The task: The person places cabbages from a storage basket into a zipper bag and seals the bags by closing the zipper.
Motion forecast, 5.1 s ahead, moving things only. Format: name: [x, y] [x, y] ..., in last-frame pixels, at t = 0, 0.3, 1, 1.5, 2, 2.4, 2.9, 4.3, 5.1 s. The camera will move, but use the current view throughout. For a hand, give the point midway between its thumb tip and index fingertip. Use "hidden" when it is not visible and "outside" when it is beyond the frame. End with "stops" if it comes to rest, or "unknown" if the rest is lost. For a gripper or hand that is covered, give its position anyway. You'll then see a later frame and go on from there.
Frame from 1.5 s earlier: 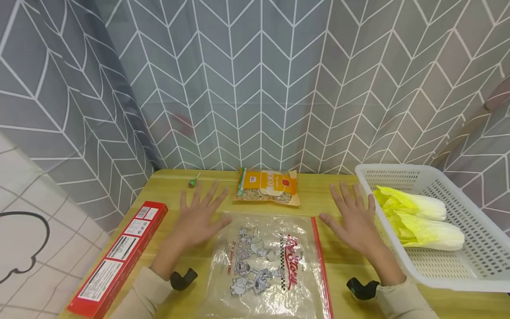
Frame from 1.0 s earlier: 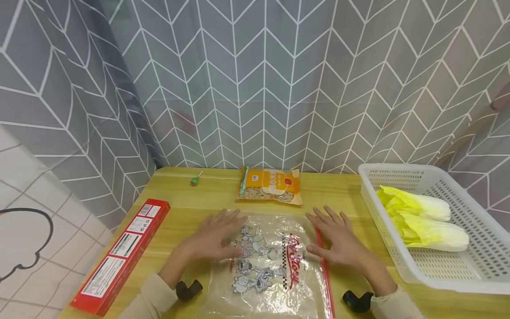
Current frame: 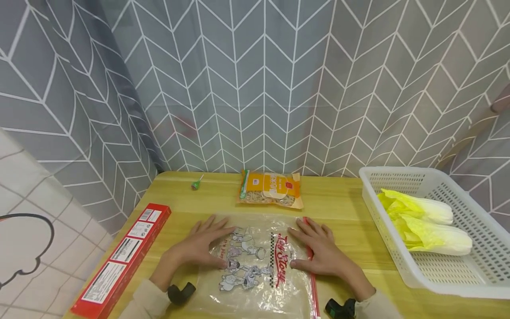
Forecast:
clear printed zipper bag with red zip: [257, 264] [250, 262] [244, 259] [243, 257] [240, 258] [236, 255] [227, 242] [221, 235] [221, 235]
left hand: [229, 247] [221, 243] [259, 243] [270, 250] unknown
right hand: [287, 247] [281, 244] [278, 242] [283, 242] [286, 236] [283, 240] [278, 244] [278, 240] [280, 236]

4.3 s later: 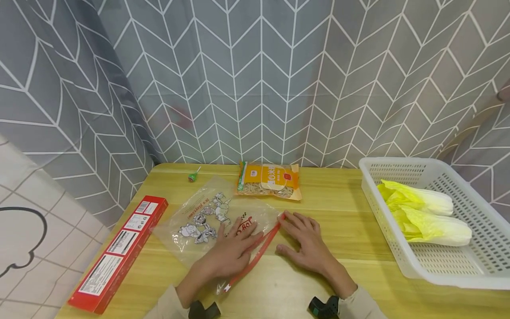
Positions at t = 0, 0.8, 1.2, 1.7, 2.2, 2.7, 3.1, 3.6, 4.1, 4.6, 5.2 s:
left hand: [255, 241] [251, 236] [247, 232] [253, 239] [250, 236] [246, 226] [244, 222] [259, 236] [232, 223] [210, 220] [188, 206]
right hand: [276, 233] [278, 229] [279, 228] [282, 225] [283, 224] [282, 225] [283, 224] [282, 224] [280, 222] [276, 222] [279, 216]

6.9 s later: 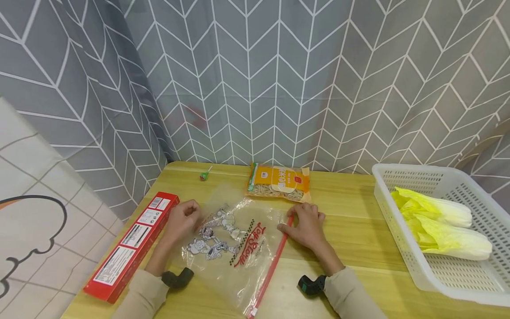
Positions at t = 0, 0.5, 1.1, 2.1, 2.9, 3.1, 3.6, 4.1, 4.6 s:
clear printed zipper bag with red zip: [229, 239] [230, 234] [238, 213] [239, 200] [234, 190] [233, 191] [228, 187] [228, 185] [222, 183]
left hand: [197, 215] [197, 203] [220, 191] [251, 233] [246, 219] [249, 222] [242, 211] [234, 199] [229, 199]
right hand: [282, 222] [285, 217] [292, 204] [304, 207] [303, 209] [302, 210] [303, 212] [312, 213] [313, 213]

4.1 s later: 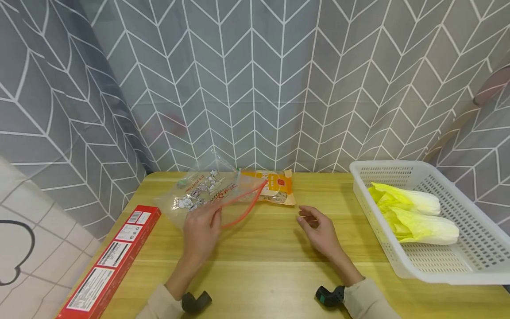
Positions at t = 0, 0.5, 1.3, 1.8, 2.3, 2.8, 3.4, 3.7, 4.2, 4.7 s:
right hand: [296, 213] [297, 213] [319, 207] [349, 193] [387, 190] [401, 192] [414, 198] [417, 197] [419, 200] [416, 195]

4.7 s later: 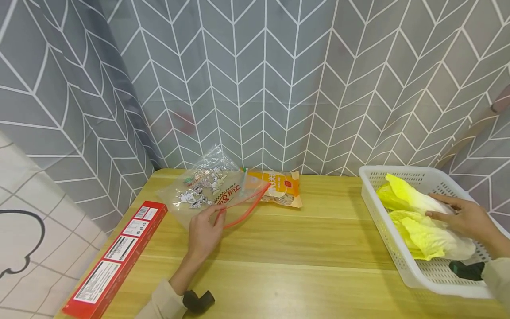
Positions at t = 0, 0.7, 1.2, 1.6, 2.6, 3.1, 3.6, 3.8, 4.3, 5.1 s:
yellow and white napa cabbage: [416, 200] [418, 200] [420, 201] [423, 207] [441, 191] [425, 180] [392, 175] [379, 173] [349, 175] [296, 195]
right hand: [427, 202] [433, 195] [437, 197] [442, 200] [466, 185] [453, 174] [418, 171] [406, 171] [371, 172] [317, 190]

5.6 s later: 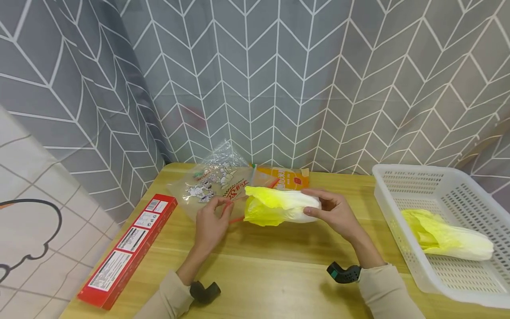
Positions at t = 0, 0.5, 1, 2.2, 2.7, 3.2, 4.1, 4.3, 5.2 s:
yellow and white napa cabbage: [281, 206] [272, 210] [272, 216] [267, 217] [268, 215] [269, 206] [259, 213] [259, 212] [253, 203]
right hand: [302, 202] [291, 208] [291, 212] [288, 212] [289, 209] [289, 205] [270, 215] [271, 218] [264, 211]

